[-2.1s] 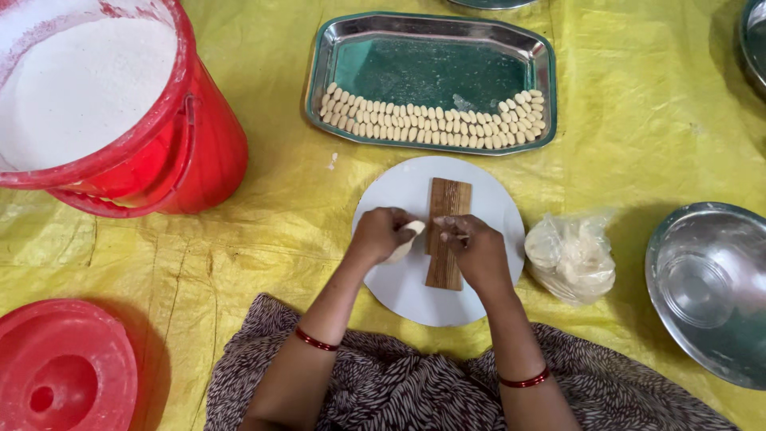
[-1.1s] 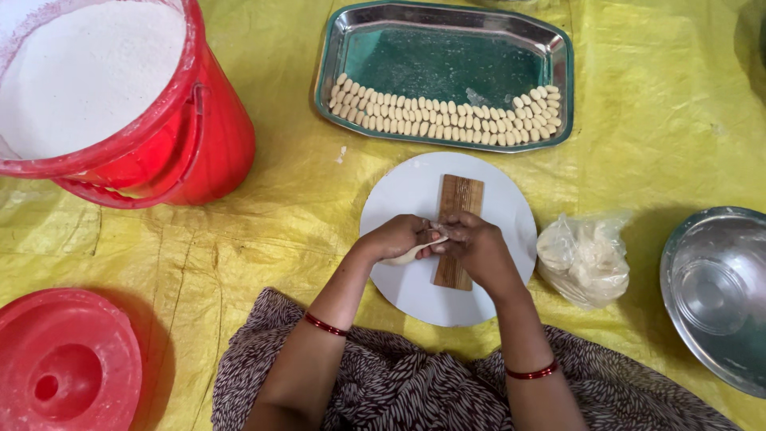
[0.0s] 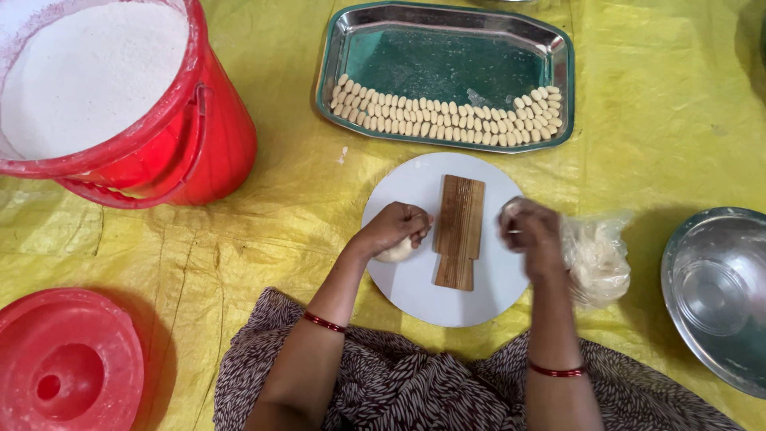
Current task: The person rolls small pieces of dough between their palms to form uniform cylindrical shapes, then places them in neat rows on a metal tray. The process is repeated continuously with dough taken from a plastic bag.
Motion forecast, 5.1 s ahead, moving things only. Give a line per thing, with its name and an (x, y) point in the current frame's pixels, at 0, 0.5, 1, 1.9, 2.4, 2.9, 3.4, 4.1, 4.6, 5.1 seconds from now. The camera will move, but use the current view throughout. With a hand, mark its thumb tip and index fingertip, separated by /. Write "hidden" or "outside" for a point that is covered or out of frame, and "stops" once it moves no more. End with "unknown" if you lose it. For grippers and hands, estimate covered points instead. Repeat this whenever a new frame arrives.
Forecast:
large lump of dough: (396, 250) (401, 249) (400, 253) (396, 252) (394, 252) (395, 246) (397, 247) (399, 250) (397, 253) (395, 234)
small dough piece: (511, 210) (500, 225) stops
small dough piece: hidden hidden hidden hidden (434, 233) (514, 194) (496, 207) stops
left hand: (430, 222)/(430, 234) (437, 217)/(438, 225) (431, 238)/(427, 188) (432, 230)/(430, 238) (422, 230)/(425, 235) (419, 215)/(420, 223) (430, 221)/(427, 196) (432, 227)/(434, 234) (432, 230)/(428, 242) (401, 183)/(409, 190)
right hand: (509, 218)/(499, 223) (507, 215)/(515, 213) (426, 243)/(419, 223) (447, 238)/(436, 223) (450, 233)/(445, 229) (516, 197)/(519, 197) (447, 228)/(443, 207) (446, 234)/(430, 215) (438, 240)/(441, 233) (479, 195)/(465, 196)

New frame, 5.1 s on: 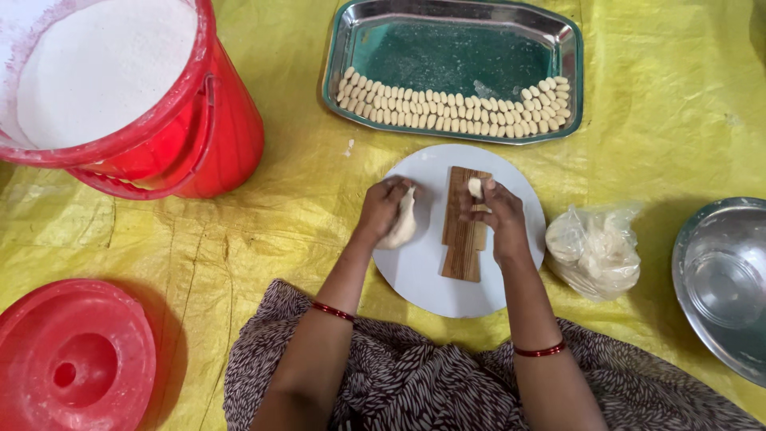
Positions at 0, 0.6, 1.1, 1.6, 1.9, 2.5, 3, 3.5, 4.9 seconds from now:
small dough piece: (475, 187) hidden hidden hidden hidden hidden (421, 239) (410, 233) hidden
left hand: (407, 177)/(416, 184) (439, 196)/(472, 180) (426, 195)/(465, 167) (390, 193)/(424, 158) (401, 208)/(433, 167) (407, 192)/(459, 212) (389, 182)/(450, 178) (373, 172)/(431, 157) (419, 199)/(448, 169)
right hand: (486, 187)/(472, 189) (441, 204)/(451, 158) (408, 229)/(436, 168) (384, 232)/(425, 170) (375, 265)/(400, 191) (429, 256)/(419, 225) (430, 229)/(420, 199) (412, 242)/(415, 220) (399, 236)/(412, 167)

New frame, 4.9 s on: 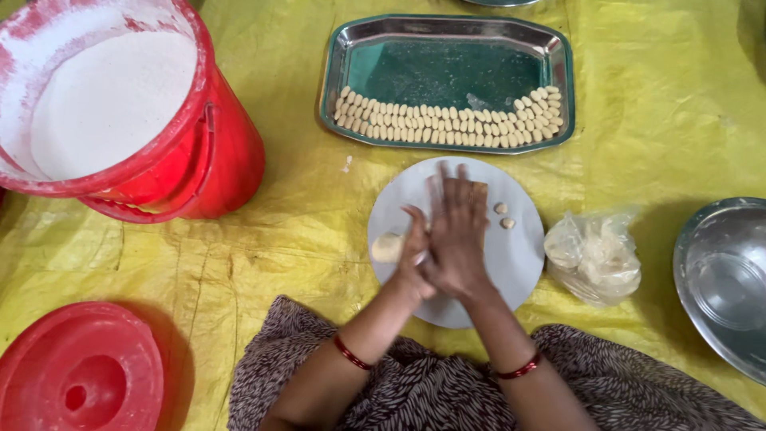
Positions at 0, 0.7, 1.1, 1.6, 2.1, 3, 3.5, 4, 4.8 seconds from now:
small dough piece: hidden hidden (427, 249) (425, 239) (472, 218) (473, 199) (478, 189) (519, 109) hidden
left hand: (419, 211)/(446, 180) (405, 203)/(471, 194) (402, 187)/(462, 181) (384, 175)/(427, 165) (460, 255)/(456, 221) (461, 261)/(458, 228) (464, 270)/(460, 234) (459, 276)/(457, 241) (464, 279)/(461, 242)
right hand: (400, 248)/(409, 180) (402, 269)/(405, 202) (445, 232)/(440, 209) (428, 243)/(433, 225) (473, 222)/(474, 209) (471, 192)/(481, 185) (482, 194)/(486, 184) (517, 109)/(533, 106) (536, 118)/(540, 116)

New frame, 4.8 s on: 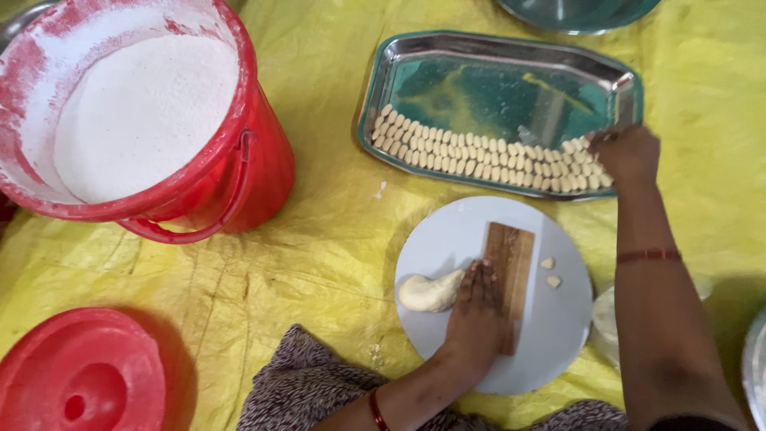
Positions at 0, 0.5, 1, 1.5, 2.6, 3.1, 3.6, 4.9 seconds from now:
small dough piece: (554, 281) hidden hidden hidden hidden (440, 277) (515, 243) (532, 176)
left hand: (490, 317)/(491, 277) (492, 277)/(495, 254) (457, 238)/(496, 229) (452, 254)/(481, 225) (432, 223)/(489, 224) (406, 202)/(463, 190) (486, 268)/(483, 241) (486, 310)/(487, 263)
right hand: (585, 150)/(590, 148) (539, 265)/(559, 260) (441, 290)/(448, 220) (416, 280)/(426, 231) (455, 306)/(439, 225) (444, 288)/(451, 262) (509, 244)/(516, 232) (540, 184)/(542, 177)

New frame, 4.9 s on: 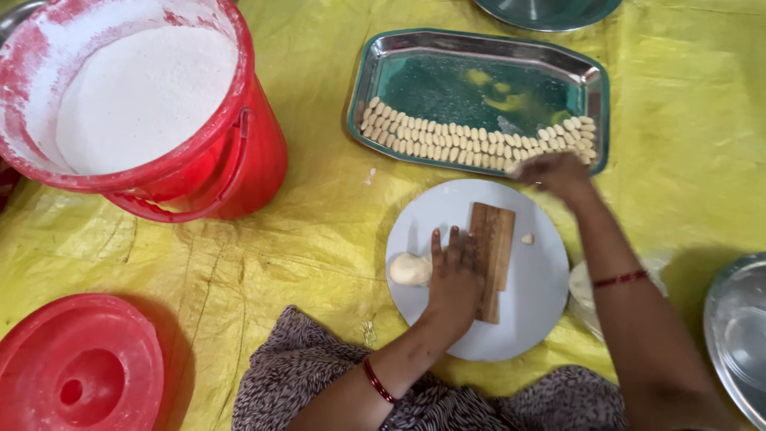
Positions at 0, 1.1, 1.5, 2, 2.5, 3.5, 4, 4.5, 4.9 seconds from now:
small dough piece: (527, 238) (479, 248) (463, 252) hidden hidden (440, 269) (483, 229) (485, 235) (490, 219)
left hand: (472, 295)/(472, 250) (473, 294)/(474, 249) (464, 208)/(477, 203) (471, 245)/(512, 233) (442, 258)/(476, 218) (407, 196)/(481, 191) (451, 209)/(459, 199) (458, 280)/(464, 269) (466, 296)/(465, 273)
right hand: (520, 176)/(522, 170) (532, 235)/(533, 222) (474, 247)/(476, 227) (457, 256)/(490, 188) (416, 273)/(434, 213) (453, 270)/(448, 246) (477, 235)/(480, 221) (481, 236)/(493, 221) (487, 210)/(499, 202)

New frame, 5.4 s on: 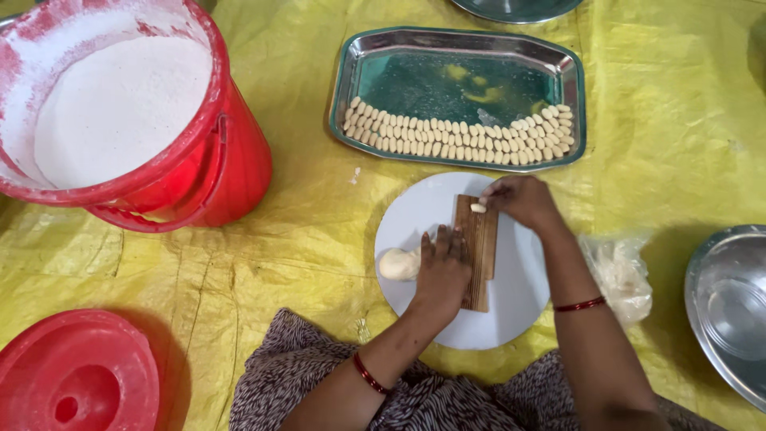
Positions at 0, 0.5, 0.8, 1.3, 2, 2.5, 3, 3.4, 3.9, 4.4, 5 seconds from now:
large lump of dough: (400, 263) (400, 263) (400, 263) (400, 263) (400, 263) (410, 267) (418, 269) stops
left hand: (458, 290)/(459, 243) (451, 298)/(456, 259) (450, 301)/(454, 268) (452, 297)/(457, 261) (462, 297)/(462, 244) (440, 255)/(432, 228) (427, 249)/(417, 216) (433, 254)/(432, 217) (430, 246)/(432, 218) (435, 251)/(434, 217) (436, 248)/(434, 255)
right hand: (484, 205)/(489, 195) (482, 212)/(481, 200) (508, 132)/(515, 121) (504, 133)/(511, 125) (524, 242)/(525, 234) (462, 241)/(458, 224) (433, 259)/(427, 242) (445, 251)/(442, 241) (450, 260)/(437, 243) (444, 254)/(437, 245) (446, 261)/(439, 244)

